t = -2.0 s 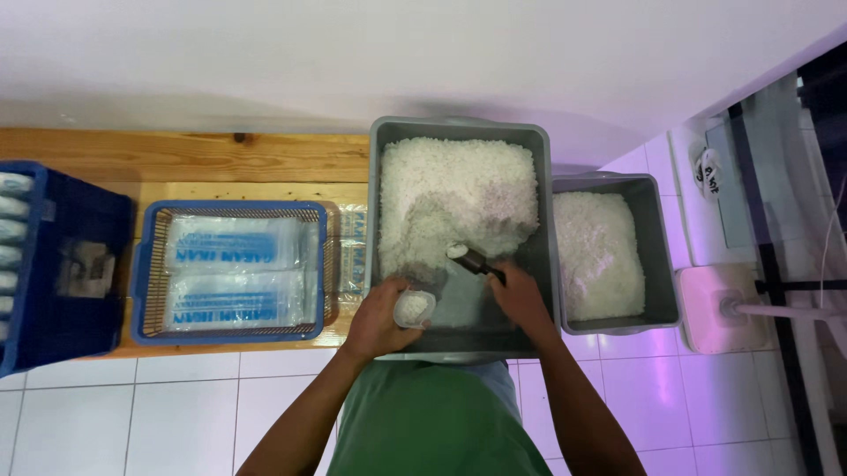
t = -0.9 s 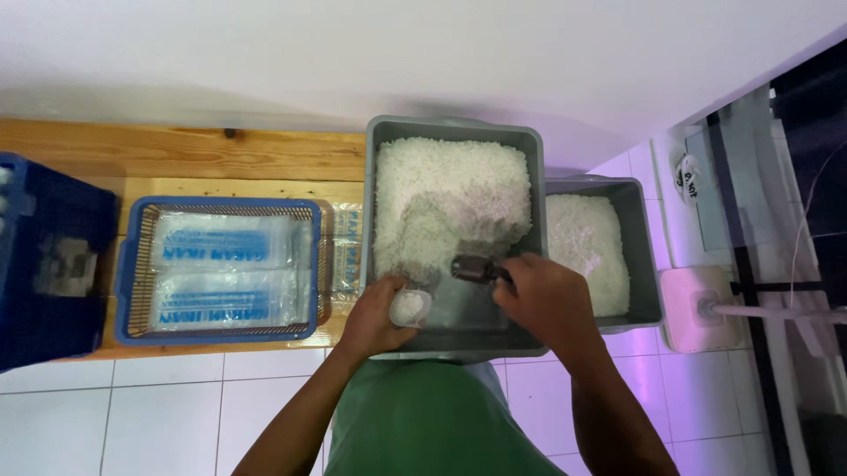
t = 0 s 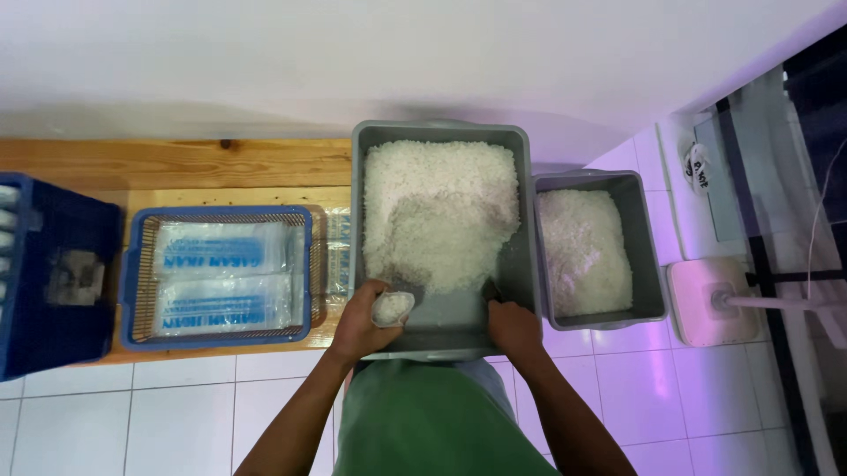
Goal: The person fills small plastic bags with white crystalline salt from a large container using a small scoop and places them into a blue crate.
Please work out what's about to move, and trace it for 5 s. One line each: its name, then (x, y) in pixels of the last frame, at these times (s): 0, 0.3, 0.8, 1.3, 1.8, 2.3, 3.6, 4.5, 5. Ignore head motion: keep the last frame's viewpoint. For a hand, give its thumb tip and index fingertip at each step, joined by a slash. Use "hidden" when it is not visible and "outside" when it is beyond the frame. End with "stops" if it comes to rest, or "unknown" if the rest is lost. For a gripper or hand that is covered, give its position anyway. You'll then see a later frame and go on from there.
small dark scoop: (491, 291) (498, 287) (530, 294) (530, 294) (530, 294) (530, 294) (530, 294) (530, 294) hidden
blue-printed plastic bag of salt: (392, 308) (384, 304) (412, 304) (432, 277) (420, 266) (429, 267) (449, 296) (445, 299) (452, 305)
left hand: (402, 325)/(387, 287) (403, 315)/(382, 285) (426, 308)/(406, 278) (441, 316)/(433, 263) (429, 268)/(416, 253) (437, 282)/(424, 255) (456, 323)/(452, 285) (448, 311)/(445, 280) (455, 314)/(455, 281)
right hand: (495, 316)/(496, 322) (504, 310)/(500, 302) (439, 321)/(438, 281) (427, 329)/(415, 300) (430, 333)/(428, 305) (437, 320)/(437, 297) (440, 322)/(434, 296) (481, 279)/(468, 254) (462, 315)/(459, 285)

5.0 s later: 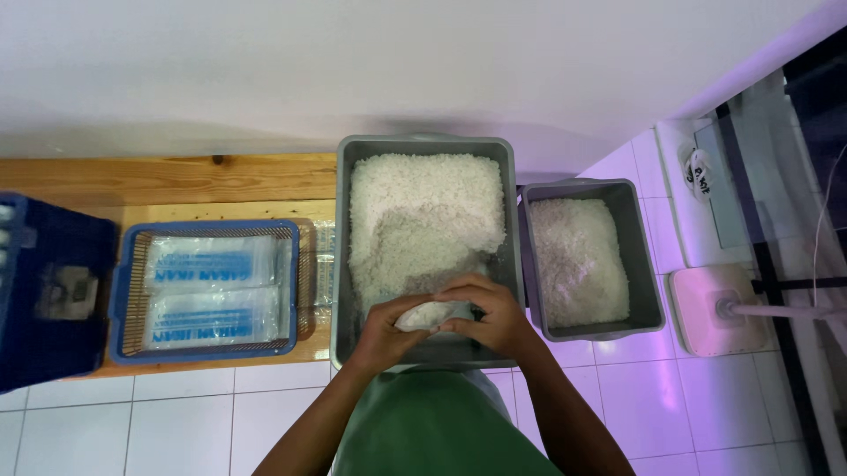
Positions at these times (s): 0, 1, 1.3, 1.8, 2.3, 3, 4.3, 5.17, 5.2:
left hand: (434, 326)/(434, 294) (430, 310)/(433, 308) (428, 307)/(430, 306) (425, 300)/(422, 288) (413, 293)/(406, 295) (410, 287)/(409, 295) (430, 298)/(428, 304) (436, 302)/(432, 307) (436, 303)/(433, 307)
right hand: (439, 328)/(436, 298) (448, 304)/(448, 304) (438, 320)/(439, 289) (437, 293)/(431, 281) (457, 285)/(463, 288) (465, 285)/(469, 290) (444, 292)/(450, 298) (440, 304)/(442, 305) (440, 303)/(442, 305)

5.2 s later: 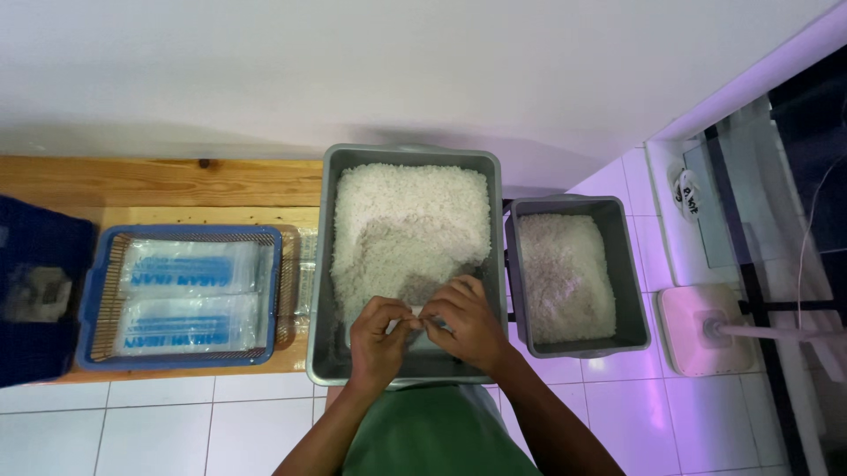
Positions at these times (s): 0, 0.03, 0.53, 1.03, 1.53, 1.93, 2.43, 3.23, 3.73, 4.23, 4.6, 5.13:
blue-printed plastic bag of salt: (418, 327) (418, 327) (420, 327) (419, 330) (419, 333) (398, 307) (298, 312) (205, 335) (227, 309) (55, 324) outside outside
left hand: (417, 315)/(413, 320) (417, 316)/(413, 320) (408, 315)/(406, 319) (402, 316)/(400, 320) (395, 316)/(395, 324) (379, 303)/(368, 272) (289, 352)/(308, 336) (179, 375)/(202, 360) (119, 336)/(156, 353) outside/(15, 352) outside outside
right hand: (420, 317)/(423, 319) (420, 317)/(423, 319) (428, 311)/(433, 312) (430, 312)/(437, 317) (429, 360)/(428, 295) (385, 300)/(404, 311) (337, 268)/(310, 280) (230, 309)/(229, 314) (238, 277)/(232, 288) (78, 287)/(80, 277) (28, 287)/(34, 287) outside

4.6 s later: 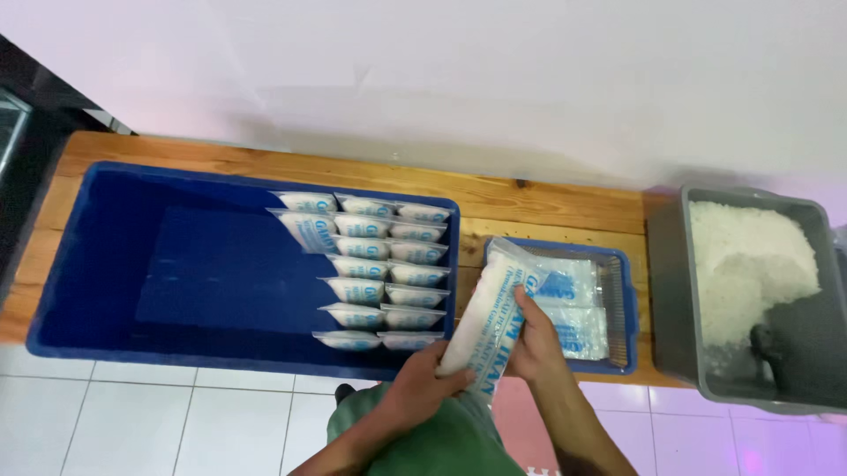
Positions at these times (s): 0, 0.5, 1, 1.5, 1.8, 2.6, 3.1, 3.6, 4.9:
blue-printed plastic bag of salt: (490, 321) (395, 275) (288, 239) (320, 251) (318, 251) (307, 247) stops
left hand: (473, 373)/(467, 353) (378, 340)/(377, 314) (295, 273)/(287, 247) (325, 270)/(317, 255) (325, 269)/(313, 252) (308, 298)/(315, 286) (421, 307)/(426, 289) (495, 319)/(497, 304) (568, 333)/(562, 325)
right hand: (519, 287)/(486, 285) (419, 245)/(410, 242) (290, 228)/(300, 208) (320, 237)/(328, 238) (323, 238)/(330, 240) (314, 276)/(318, 272) (455, 305)/(447, 314) (516, 311)/(510, 320) (581, 332)/(589, 313)

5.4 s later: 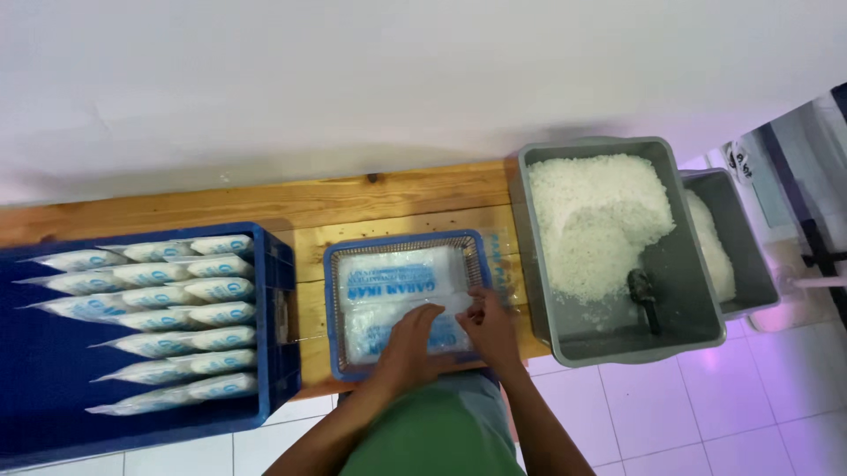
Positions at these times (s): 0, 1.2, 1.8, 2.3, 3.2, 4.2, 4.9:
small dark scoop: (644, 295) (644, 295) (634, 291) (627, 288) (603, 273) (631, 298) (633, 298)
clear blue-printed plastic bag: (430, 324) (551, 310) (616, 315) (574, 311) (559, 305) (571, 309) (571, 307)
left hand: (455, 360)/(443, 308) (572, 348)/(584, 298) (658, 326)/(644, 277) (614, 320)/(586, 285) (598, 315)/(569, 279) (604, 321)/(588, 289) (601, 320)/(584, 288)
right hand: (458, 313)/(470, 293) (596, 349)/(595, 335) (647, 295)/(655, 296) (645, 304)/(641, 298) (622, 290)/(618, 284) (655, 301)/(665, 294) (660, 314)/(660, 320)

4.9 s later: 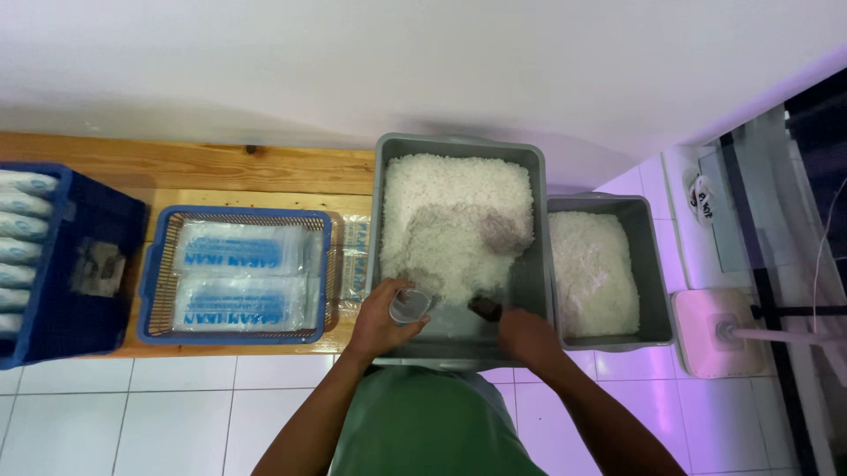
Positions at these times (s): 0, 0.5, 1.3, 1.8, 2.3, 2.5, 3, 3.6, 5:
small dark scoop: (487, 309) (466, 283) (422, 303) (479, 303) (448, 279) (465, 280) (425, 297) (484, 297) (420, 304)
right hand: (504, 330)/(509, 336) (482, 302)/(484, 295) (442, 315)/(453, 306) (489, 318)/(501, 321) (459, 293)/(463, 294) (484, 291)/(485, 284) (443, 306)/(457, 295) (499, 316)/(504, 315) (440, 319)/(449, 307)

